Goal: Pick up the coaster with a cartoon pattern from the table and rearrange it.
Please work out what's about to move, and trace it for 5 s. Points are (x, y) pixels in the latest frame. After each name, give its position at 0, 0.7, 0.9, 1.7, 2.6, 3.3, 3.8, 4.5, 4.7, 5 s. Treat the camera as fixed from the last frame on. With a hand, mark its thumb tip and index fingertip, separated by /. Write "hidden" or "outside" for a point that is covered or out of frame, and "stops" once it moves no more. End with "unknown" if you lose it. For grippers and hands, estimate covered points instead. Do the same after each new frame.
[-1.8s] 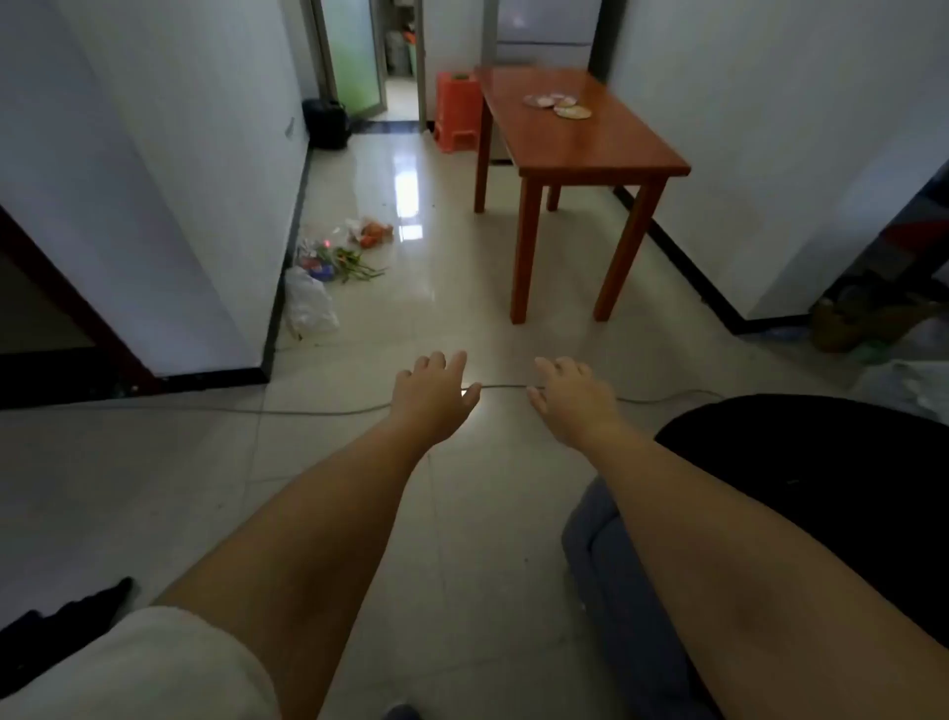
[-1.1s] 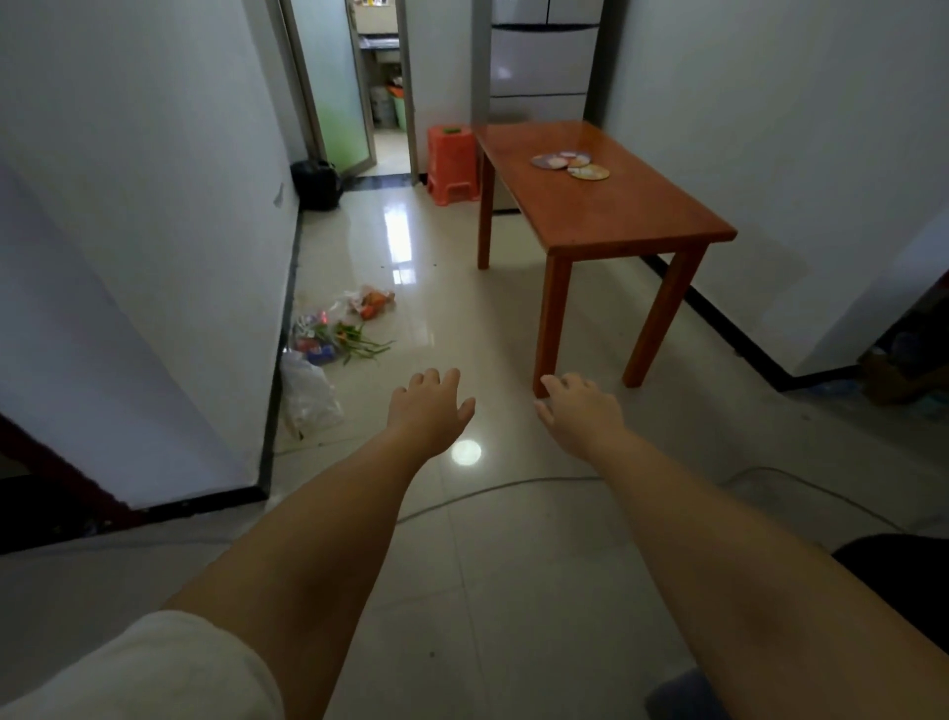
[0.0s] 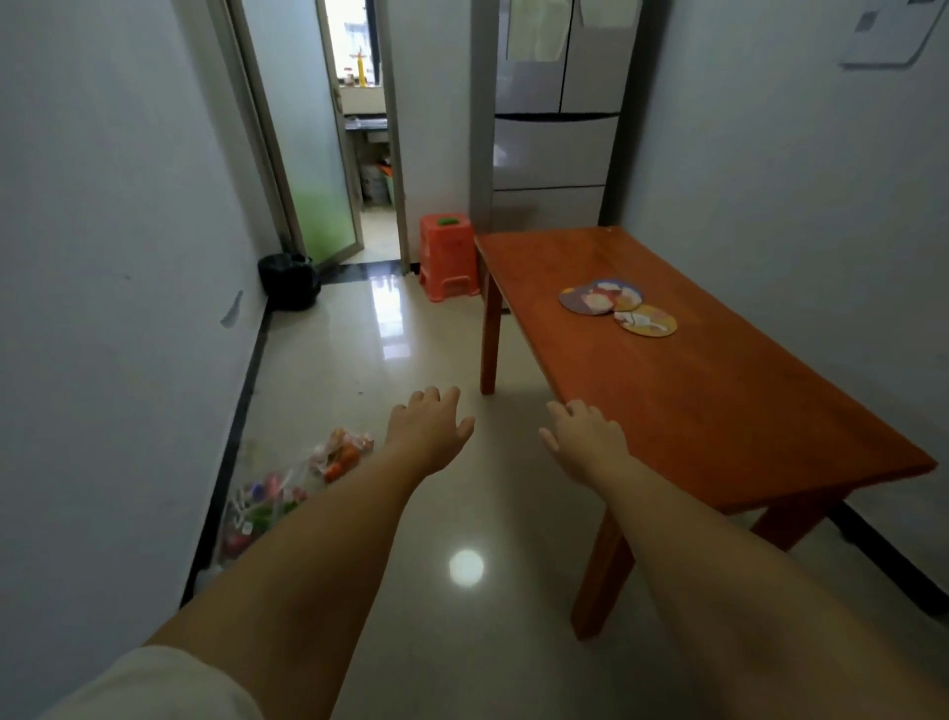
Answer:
purple coaster with pink bear: (586, 300) (586, 300) (586, 300) (585, 301) (572, 265) (515, 245) (518, 254) stops
left hand: (470, 417)/(452, 389) (510, 268)/(500, 260) (525, 261)/(517, 255) (569, 283)/(564, 288) (554, 255)/(556, 249) (506, 238)/(506, 233) (513, 246)/(511, 239) (531, 243)/(530, 243) (555, 240)/(554, 236) (585, 259)/(580, 250)
right hand: (542, 427)/(551, 409) (560, 281)/(570, 274) (573, 277)/(582, 270) (600, 301)/(617, 300) (596, 269)/(596, 265) (535, 252)/(534, 244) (537, 261)/(537, 260) (555, 253)/(564, 258) (576, 257)/(586, 264) (607, 280)/(614, 288)

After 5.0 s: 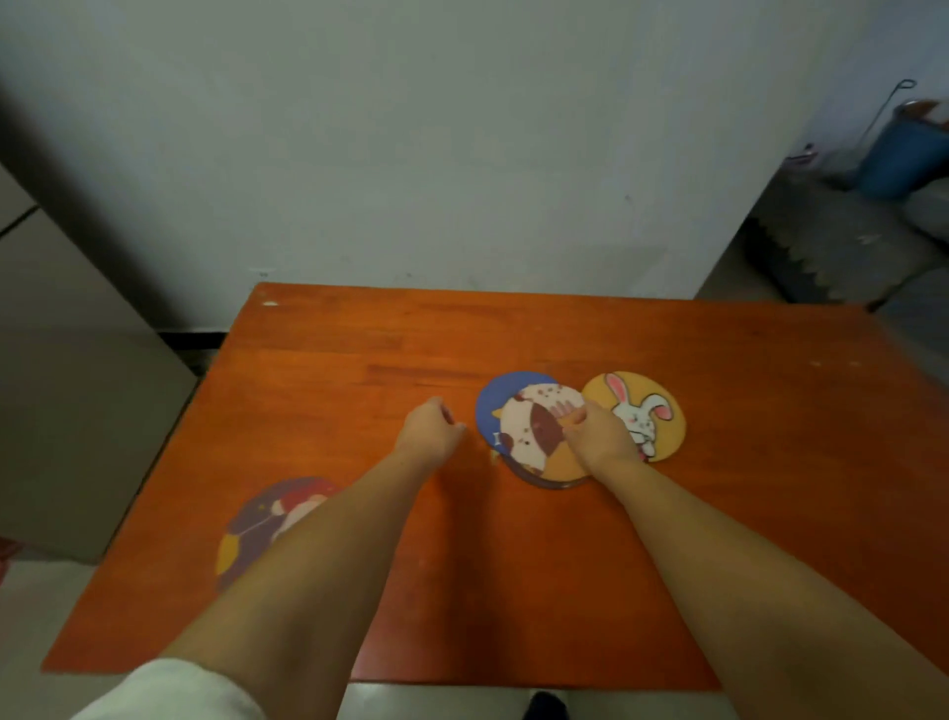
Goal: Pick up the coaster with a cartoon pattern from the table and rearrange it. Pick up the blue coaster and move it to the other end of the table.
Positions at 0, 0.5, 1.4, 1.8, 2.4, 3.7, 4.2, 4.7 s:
orange coaster with cats: (547, 432) (554, 434) (660, 475) (787, 542) (794, 553) hidden (790, 549) (790, 549)
blue coaster with dog: (513, 401) (513, 401) (513, 401) (513, 401) (513, 401) (521, 424) (595, 402) outside
left hand: (462, 426)/(451, 427) (509, 422)/(497, 412) (600, 444)/(608, 450) (721, 512)/(732, 517) (729, 525)/(716, 527) (472, 420)/(477, 427) (546, 375)/(557, 377) (929, 473)/outside
right hand: (565, 427)/(575, 422) (610, 419)/(613, 413) (715, 444)/(711, 450) (830, 516)/(837, 515) (836, 531)/(850, 528) (558, 392)/(563, 392) (650, 385)/(649, 383) outside

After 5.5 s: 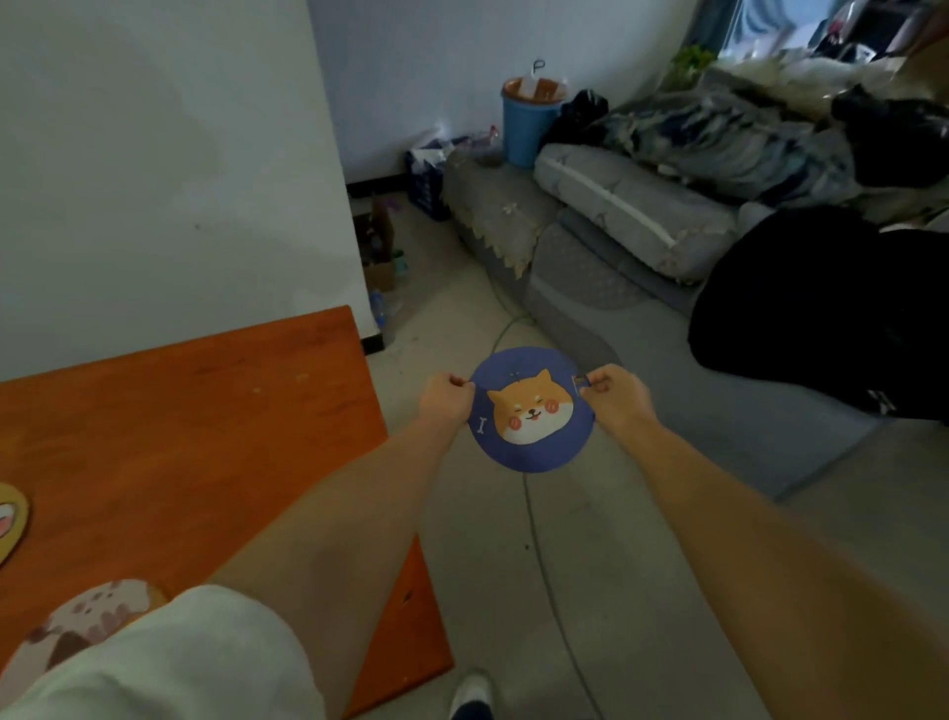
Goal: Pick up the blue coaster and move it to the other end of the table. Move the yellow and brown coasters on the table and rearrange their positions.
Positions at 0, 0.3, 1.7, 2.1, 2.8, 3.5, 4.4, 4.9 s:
blue coaster with dog: (531, 410) (538, 345) (322, 456) stops
yellow coaster with rabbit: (7, 520) (7, 520) (7, 520) (7, 520) (7, 520) (7, 520) (7, 520) outside
left hand: (466, 387)/(466, 394) (477, 338)/(482, 342) (289, 517)/(296, 504) (286, 502)/(263, 523) (196, 311)/(180, 326) (123, 291)/(138, 309) (3, 526)/(32, 539) (27, 541)/(57, 551)
right hand: (580, 382)/(583, 390) (571, 314)/(574, 323) (303, 416)/(311, 405) (303, 408)/(300, 404) (247, 243)/(250, 249) (139, 229)/(153, 240) outside outside

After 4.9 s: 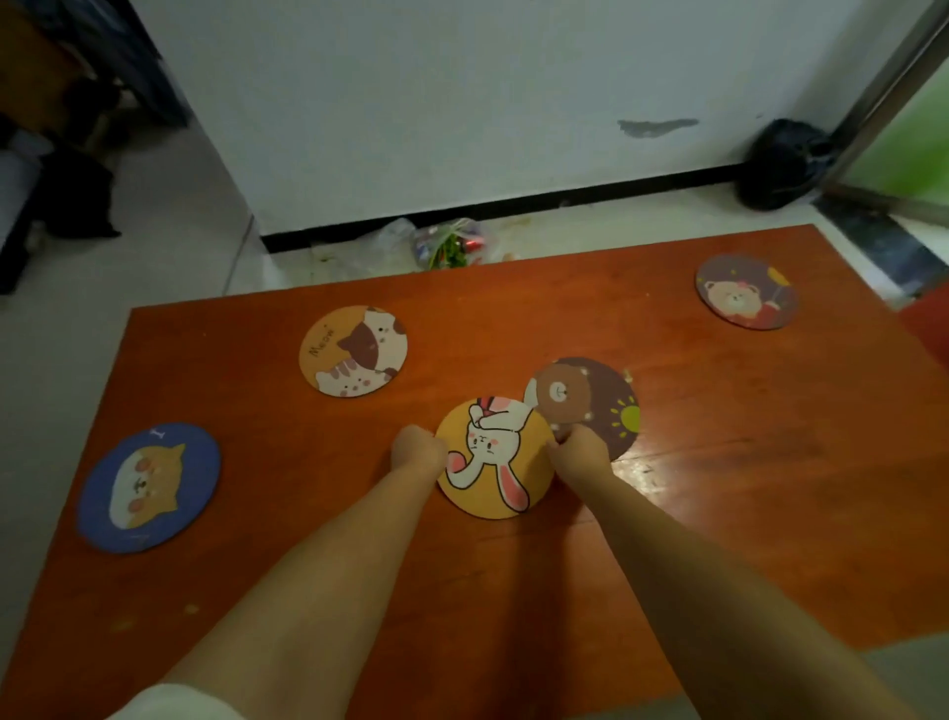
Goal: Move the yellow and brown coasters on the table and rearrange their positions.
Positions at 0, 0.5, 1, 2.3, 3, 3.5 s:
yellow coaster with rabbit: (495, 457) (436, 501) (372, 596) (307, 597) stops
brown coaster with bear and sun: (584, 407) (584, 407) (584, 407) (582, 410) (612, 417) (783, 461)
left hand: (434, 448)/(425, 450) (361, 501)/(360, 502) (284, 603)/(285, 606) (524, 414)/(521, 411) (549, 416)/(560, 417) (713, 457)/(729, 459)
right hand: (550, 444)/(558, 459) (492, 482)/(500, 486) (420, 577)/(430, 579) (642, 408)/(647, 405) (659, 412)/(680, 411) (838, 443)/(847, 445)

